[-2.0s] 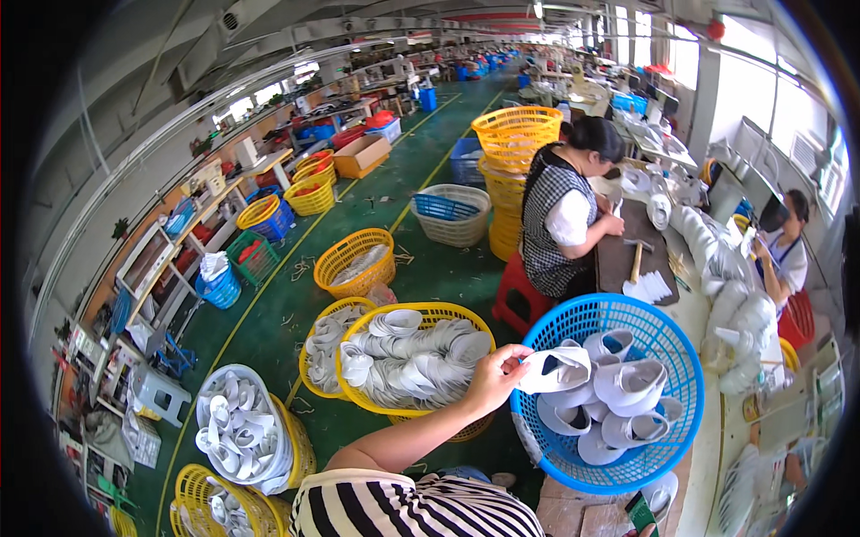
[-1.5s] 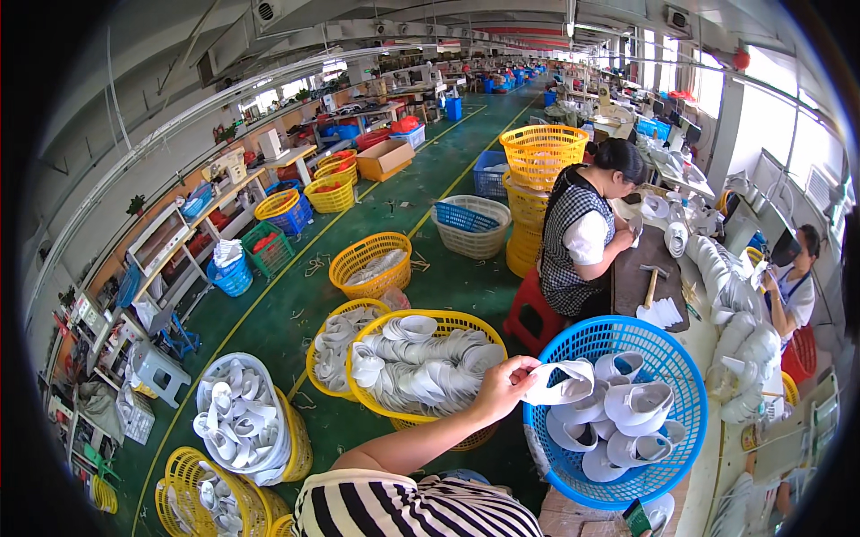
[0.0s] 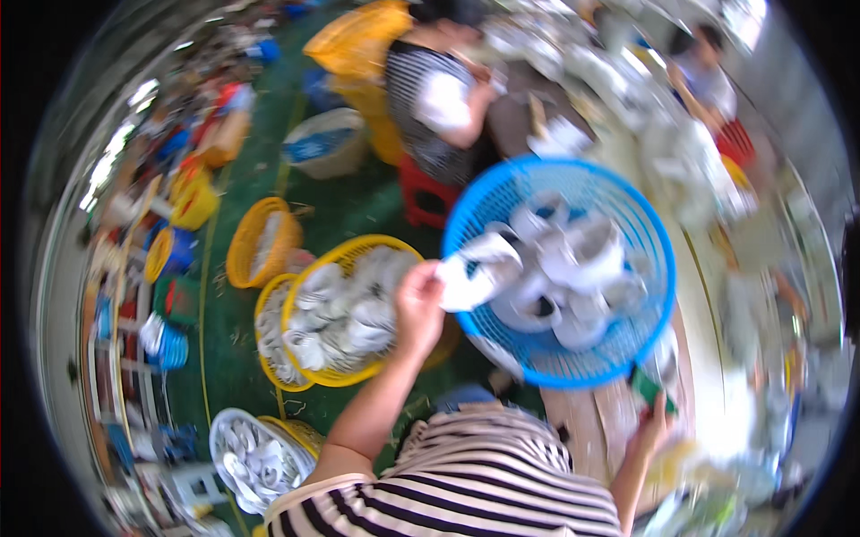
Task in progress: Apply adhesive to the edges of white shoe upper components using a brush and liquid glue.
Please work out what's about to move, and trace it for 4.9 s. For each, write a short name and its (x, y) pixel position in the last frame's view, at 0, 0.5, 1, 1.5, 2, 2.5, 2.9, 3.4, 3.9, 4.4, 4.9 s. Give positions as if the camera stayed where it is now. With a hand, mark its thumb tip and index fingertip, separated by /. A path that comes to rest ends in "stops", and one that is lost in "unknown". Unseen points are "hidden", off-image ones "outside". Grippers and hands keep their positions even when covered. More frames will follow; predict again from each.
white shoe upper: (477, 273) (491, 240) (537, 188) (528, 205) (610, 260) hidden hidden hidden hidden hidden hidden
white shoe upper: (661, 357) (661, 357) (661, 357) (661, 357) (661, 357) (654, 403) (622, 443) (635, 444) (653, 459) (665, 454) (678, 446)
green glue brush: (652, 389) (653, 429) (654, 443) (651, 460) (641, 489) (629, 519) (650, 495) (641, 492) (669, 475) (660, 488) (656, 479)
left hand: (444, 279)/(442, 268) (459, 245)/(455, 234) (509, 196)/(513, 186) (498, 226)/(494, 211) (654, 386)/(652, 380) (643, 398)/(642, 379) (620, 432)/(622, 420) (627, 432)/(630, 422) (647, 444)/(648, 438) (656, 436)/(655, 442) (661, 439)/(663, 444)
right hand: (664, 393)/(661, 400) (665, 435)/(659, 436) (665, 452)/(659, 452) (659, 467)/(652, 468) (646, 497)/(640, 495) (633, 525)/(628, 522) (649, 501)/(654, 498) (646, 500)/(637, 498) (666, 482)/(670, 478) (647, 495)/(668, 488) (639, 488)/(663, 482)

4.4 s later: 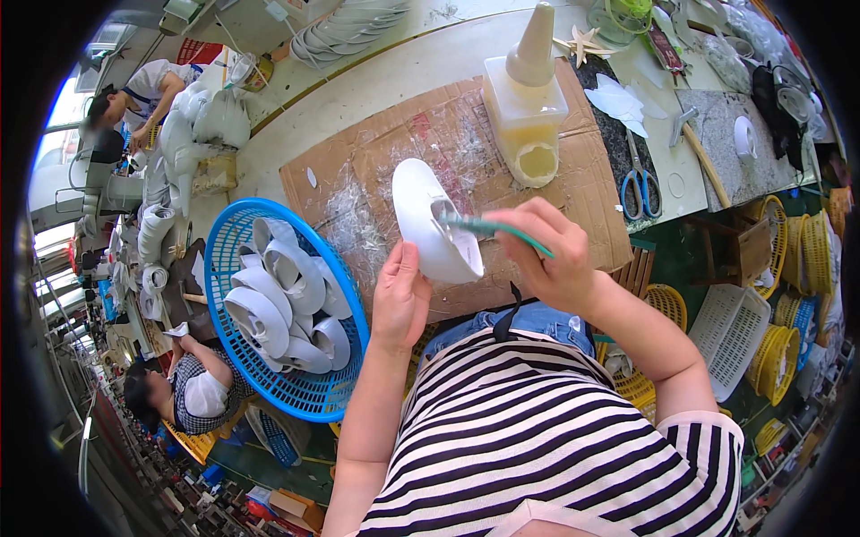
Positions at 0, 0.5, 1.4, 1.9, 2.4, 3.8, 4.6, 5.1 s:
white shoe upper: (435, 223) (418, 206) (419, 214) (430, 205) (431, 210) (444, 205) (452, 254) (441, 211)
green glue brush: (494, 230) (472, 244) (570, 175) (512, 233) (524, 192) (491, 206) (489, 226) (499, 219)
left hand: (407, 243)/(428, 228) (412, 233)/(428, 217) (393, 221)/(402, 199) (408, 213)/(409, 190) (392, 235)/(403, 190) (442, 241)/(438, 220) (441, 257)/(442, 243) (417, 218)/(420, 206)
right hand: (509, 247)/(494, 217) (492, 265)/(473, 239) (575, 180)/(571, 172) (520, 250)/(511, 229) (539, 210)/(534, 189) (499, 213)/(493, 200) (496, 225)/(493, 221) (509, 213)/(506, 211)

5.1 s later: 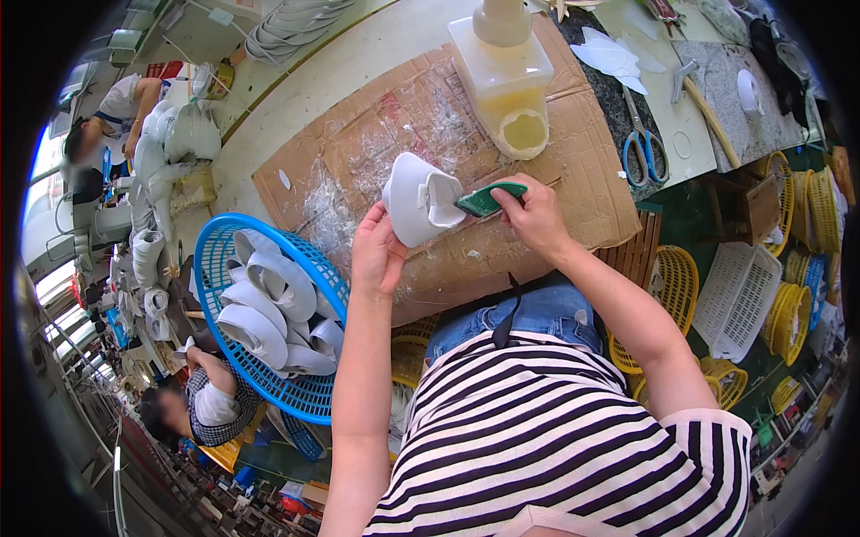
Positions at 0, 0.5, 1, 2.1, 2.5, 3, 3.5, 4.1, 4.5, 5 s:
white shoe upper: (422, 199) (421, 191) (352, 207) (217, 276) (188, 318) (193, 327) (195, 327) (193, 332) stops
green glue brush: (488, 200) (530, 198) (539, 193) (528, 186) (531, 186) (524, 186) (511, 192) stops
left hand: (396, 211)/(398, 196) (392, 197)/(395, 186) (319, 233)/(331, 199) (208, 315)/(206, 279) (186, 345)/(179, 316) (197, 356)/(186, 331) (201, 357)/(191, 335) (196, 359)/(186, 338) stops
right hand: (498, 193)/(495, 190) (538, 188)/(534, 193) (550, 184)/(545, 190) (540, 176)/(540, 191) (542, 175)/(543, 189) (534, 174)/(534, 186) (522, 179)/(524, 191) (513, 175)/(516, 189) stops

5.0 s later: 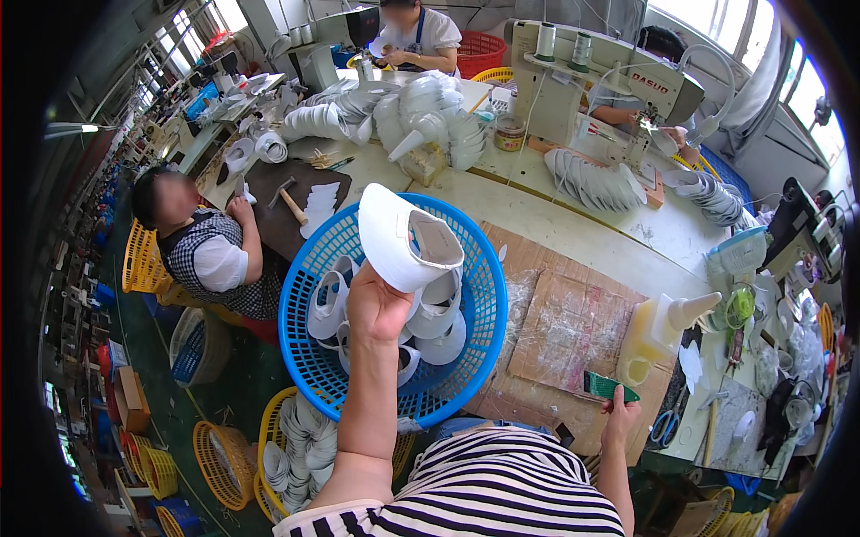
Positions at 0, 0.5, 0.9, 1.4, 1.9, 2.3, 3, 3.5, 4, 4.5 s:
white shoe upper: (407, 239) (408, 235) (393, 223) (356, 187) (365, 175) (372, 163) (400, 140) (411, 128) (431, 143) (458, 152)
left hand: (376, 250)/(390, 231) (380, 251)/(391, 232) (370, 235)/(371, 225) (346, 194)/(354, 186) (346, 181)/(356, 173) (353, 168)/(358, 162) (382, 142)/(388, 138) (398, 127)/(399, 124) (423, 140)/(422, 137) (449, 147)/(451, 145)

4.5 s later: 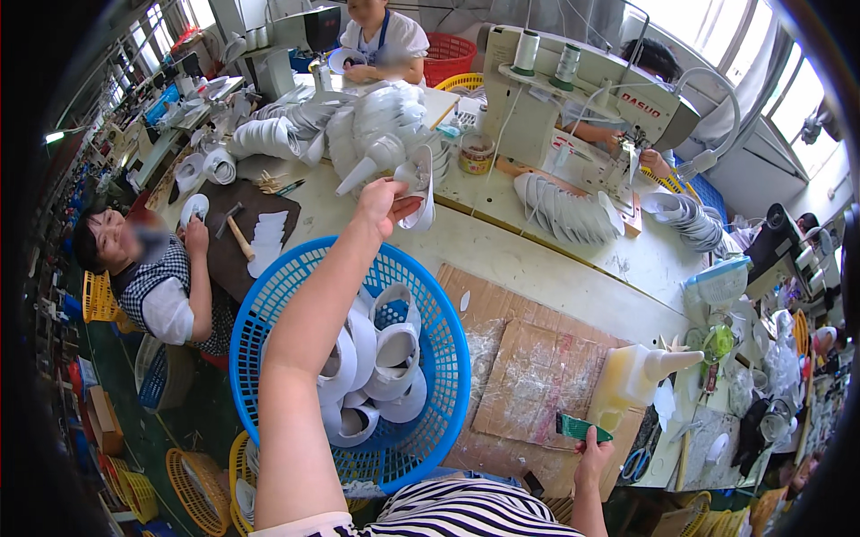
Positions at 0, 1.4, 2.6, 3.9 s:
white shoe upper: (415, 188) (466, 206) (467, 219) (443, 177)
left hand: (405, 183)/(407, 179) (454, 198)/(457, 191) (453, 193)/(456, 191) (433, 172)/(439, 170)

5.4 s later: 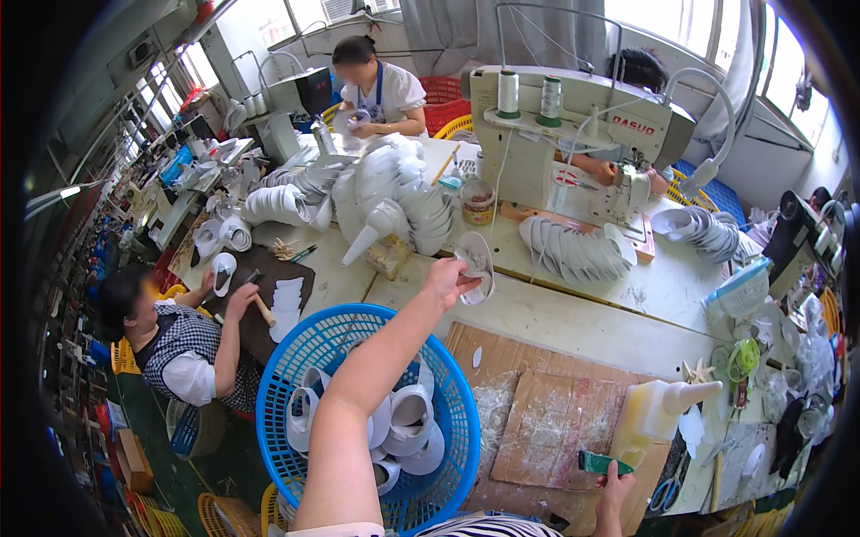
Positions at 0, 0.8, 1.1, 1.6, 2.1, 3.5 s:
white shoe upper: (474, 267) (462, 282) (464, 283) (470, 282) (474, 270) (458, 169)
left hand: (466, 266)/(470, 261) (456, 280)/(462, 275) (456, 280)/(459, 275) (447, 270)/(449, 270) (455, 266)/(456, 258) (472, 330)/(479, 328)

